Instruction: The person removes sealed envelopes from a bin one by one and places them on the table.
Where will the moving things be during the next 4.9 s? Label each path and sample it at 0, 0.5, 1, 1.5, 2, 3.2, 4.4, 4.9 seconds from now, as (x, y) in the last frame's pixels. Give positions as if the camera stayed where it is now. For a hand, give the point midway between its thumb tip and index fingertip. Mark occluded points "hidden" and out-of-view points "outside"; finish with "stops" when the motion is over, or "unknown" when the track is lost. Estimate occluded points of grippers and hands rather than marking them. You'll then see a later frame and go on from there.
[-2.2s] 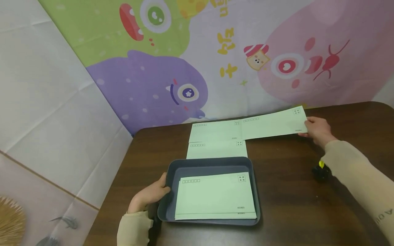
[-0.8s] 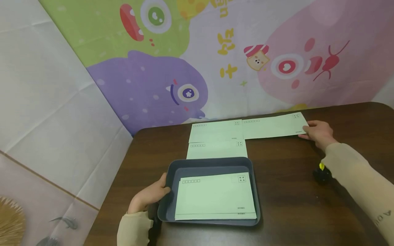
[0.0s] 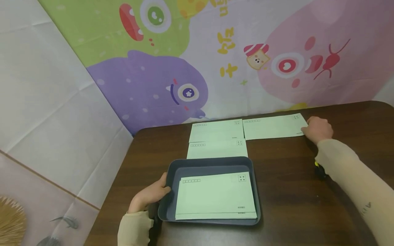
right hand: (298, 126) (298, 129) (297, 127) (268, 136) (246, 160) (236, 185) (231, 183) (229, 178)

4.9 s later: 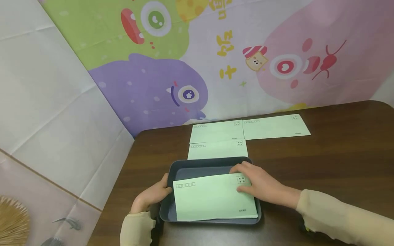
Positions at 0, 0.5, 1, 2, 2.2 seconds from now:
light green envelope: (214, 197) (212, 194) (213, 187) (226, 168) (235, 166)
right hand: (230, 178) (233, 176) (235, 172) (256, 153) (265, 148)

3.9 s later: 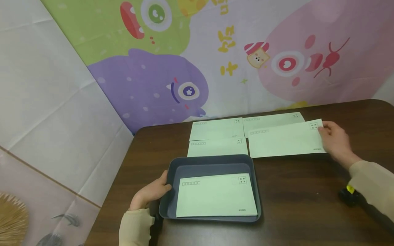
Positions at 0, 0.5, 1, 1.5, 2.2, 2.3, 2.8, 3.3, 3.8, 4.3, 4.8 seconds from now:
light green envelope: (287, 139) (284, 144) (285, 147) stops
right hand: (312, 125) (305, 127) (304, 133) (302, 137) (302, 135) (300, 135) (277, 141) (247, 165) (236, 177) (236, 182) (236, 182)

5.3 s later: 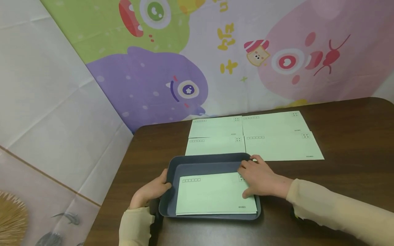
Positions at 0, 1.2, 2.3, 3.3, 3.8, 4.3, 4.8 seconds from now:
light green envelope: (215, 193) (216, 191) (216, 183) (248, 177) (269, 171) (292, 167) (313, 170)
right hand: (237, 182) (234, 174) (238, 170) (274, 156) (296, 151) (322, 149) (341, 150)

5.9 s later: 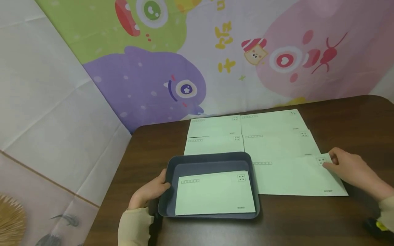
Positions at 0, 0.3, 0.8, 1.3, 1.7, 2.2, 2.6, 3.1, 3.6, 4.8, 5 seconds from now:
right hand: (319, 162) (317, 160) (318, 160) (318, 161) (316, 162) (312, 163) (288, 167) (241, 171) (231, 177) stops

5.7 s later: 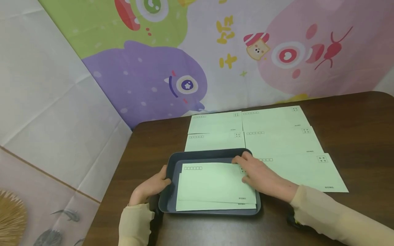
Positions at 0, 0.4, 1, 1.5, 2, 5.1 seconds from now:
right hand: (234, 168) (235, 165) (239, 176) (241, 178) (239, 173) unknown

